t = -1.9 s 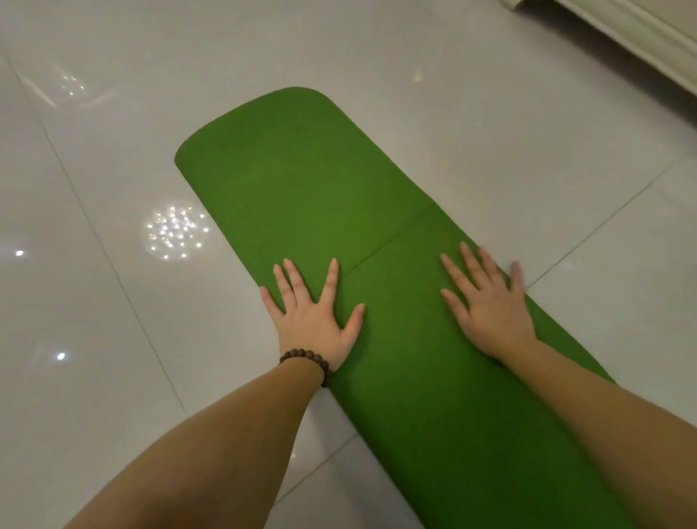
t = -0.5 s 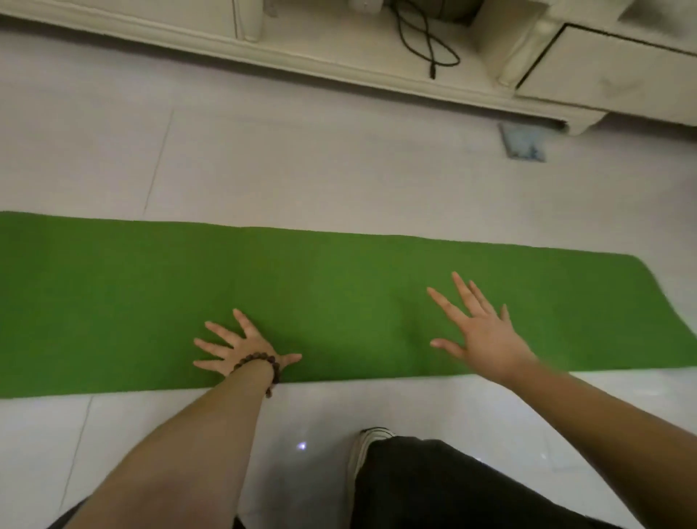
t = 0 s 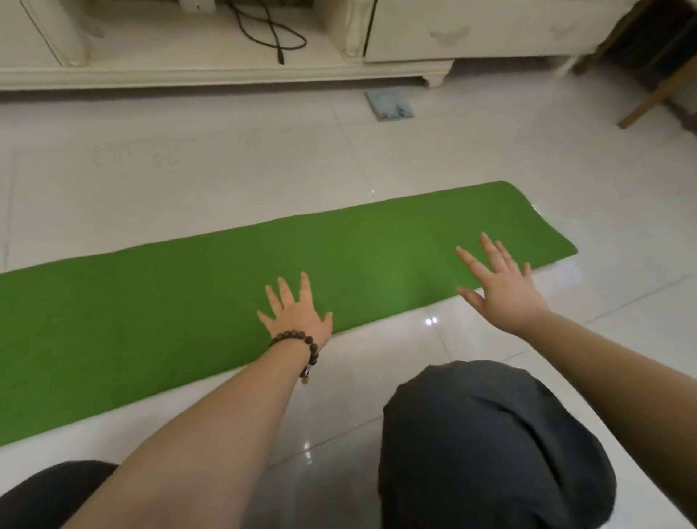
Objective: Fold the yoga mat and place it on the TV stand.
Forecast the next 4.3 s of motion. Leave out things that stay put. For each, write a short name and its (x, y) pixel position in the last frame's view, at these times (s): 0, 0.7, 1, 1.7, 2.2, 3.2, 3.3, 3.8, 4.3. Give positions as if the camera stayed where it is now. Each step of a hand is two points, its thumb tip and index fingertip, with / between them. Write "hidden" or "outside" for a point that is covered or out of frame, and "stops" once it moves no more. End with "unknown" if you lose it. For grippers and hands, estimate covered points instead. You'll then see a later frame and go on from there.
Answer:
left hand: (331, 311)/(302, 271) (449, 280)/(431, 258) (441, 283)/(421, 268) (441, 271)/(420, 251) (667, 23)/outside unknown
right hand: (457, 285)/(460, 243) (468, 274)/(460, 257) (540, 247)/(542, 236) (486, 242)/(485, 222) outside outside outside outside outside

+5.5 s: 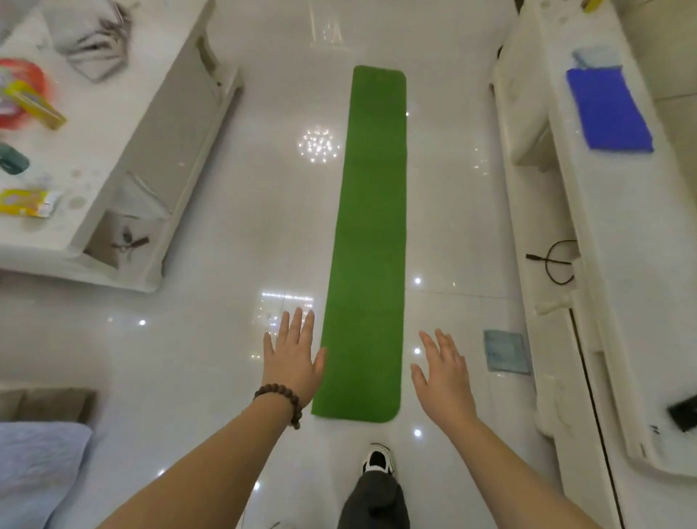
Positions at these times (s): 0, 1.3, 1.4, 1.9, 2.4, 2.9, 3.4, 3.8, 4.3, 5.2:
green yoga mat: (370, 235) (359, 293) (357, 283) (357, 312) (352, 298) (357, 300) (357, 300) (357, 300) (357, 300) (369, 301)
left hand: (322, 342)/(309, 307) (323, 346)/(326, 345) (321, 338)/(325, 338) (307, 337)/(305, 345) (326, 313)/(306, 292) (334, 354)/(321, 334) (346, 360)/(343, 343) (347, 351)/(335, 336) (347, 352)/(335, 336) (340, 302)/(337, 297)
right hand: (416, 361)/(424, 329) (403, 377)/(392, 353) (401, 366)/(398, 349) (407, 355)/(405, 345) (389, 311)/(399, 304) (373, 352)/(386, 339) (346, 367)/(348, 350) (346, 332)/(346, 321) (376, 299)/(385, 287) (394, 312)/(407, 291)

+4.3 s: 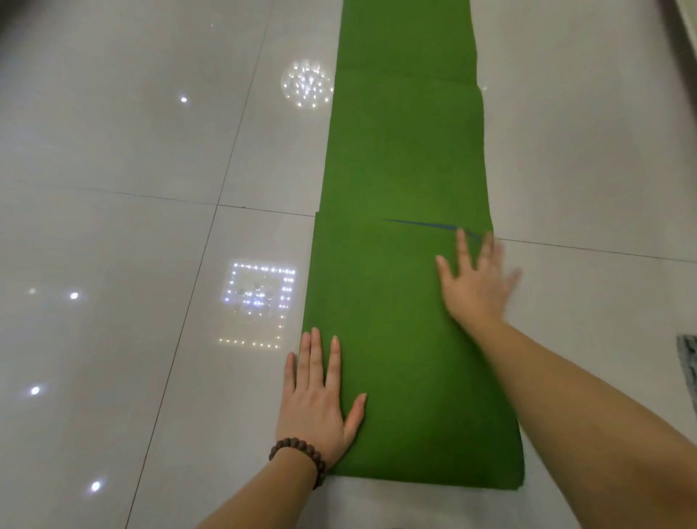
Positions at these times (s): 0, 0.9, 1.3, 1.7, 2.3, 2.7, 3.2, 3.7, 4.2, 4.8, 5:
green yoga mat: (403, 251) (430, 256) (451, 352) outside hidden outside (469, 465) (391, 382) (399, 392) (403, 437) (402, 417)
left hand: (360, 391)/(330, 344) (348, 256)/(338, 243) (345, 318)/(325, 225) outside unknown
right hand: (433, 256)/(456, 227) (497, 289)/(532, 234) (586, 356)/(670, 240) outside unknown

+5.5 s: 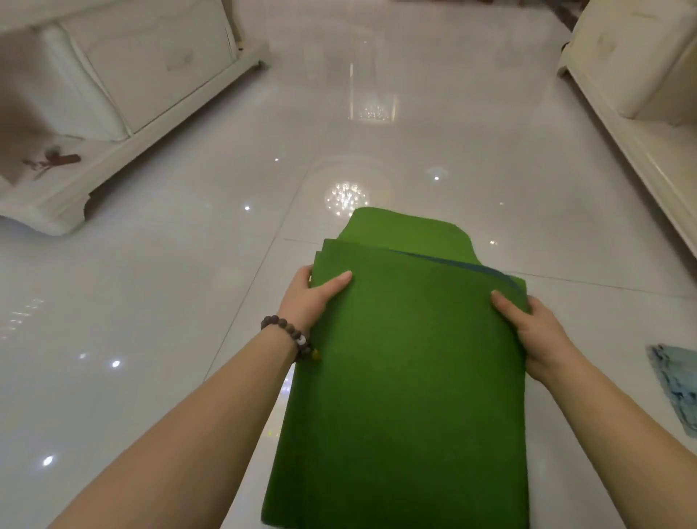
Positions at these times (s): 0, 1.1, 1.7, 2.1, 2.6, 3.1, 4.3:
green yoga mat: (408, 376) (468, 308) (436, 367) (429, 361) stops
left hand: (351, 273)/(329, 268) (363, 214)/(336, 185) (389, 355)/(356, 306) (413, 399)/(385, 355) (410, 397)/(359, 366) (406, 399)/(357, 366) (392, 387)/(369, 353)
right hand: (489, 291)/(491, 289) (648, 219)/(625, 198) (463, 320)/(479, 294) (416, 400)/(412, 361) (465, 372)/(469, 338) (329, 315)/(327, 285) (480, 372)/(502, 334)

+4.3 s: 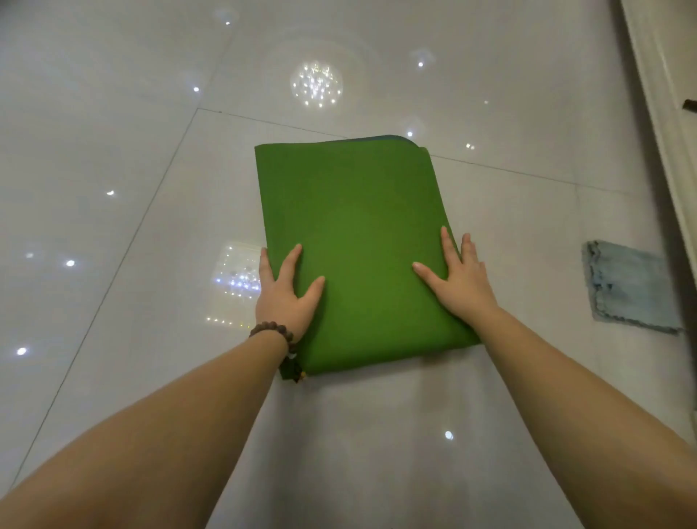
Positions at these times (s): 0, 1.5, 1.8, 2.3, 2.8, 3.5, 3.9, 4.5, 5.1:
green yoga mat: (363, 253) (372, 302) hidden hidden hidden hidden hidden hidden hidden
left hand: (323, 278)/(301, 244) (308, 336)/(219, 260) unknown
right hand: (416, 264)/(446, 227) (454, 333)/(521, 279) unknown

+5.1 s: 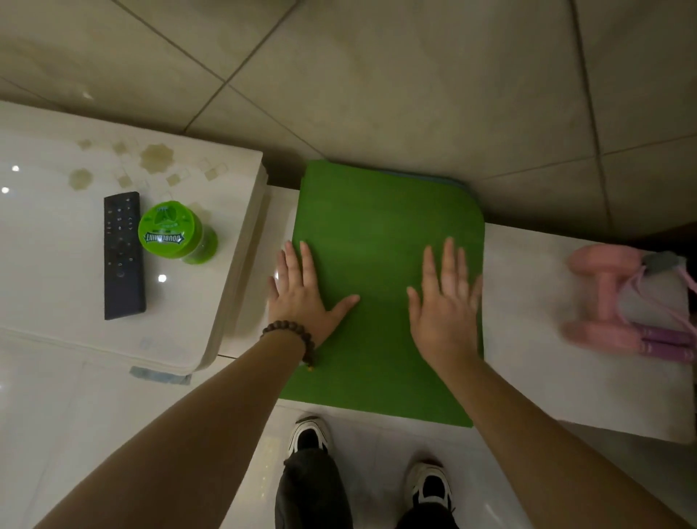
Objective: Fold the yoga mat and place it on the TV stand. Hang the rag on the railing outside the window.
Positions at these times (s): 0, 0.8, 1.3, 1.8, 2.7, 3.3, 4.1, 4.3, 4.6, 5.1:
left hand: (358, 294)/(301, 243) (362, 299)/(307, 249) (336, 416)/(318, 317) (319, 392)/(316, 316) outside unknown
right hand: (410, 286)/(431, 247) (405, 250)/(425, 213) (325, 411)/(352, 325) (397, 422)/(410, 342) outside/(561, 408) unknown

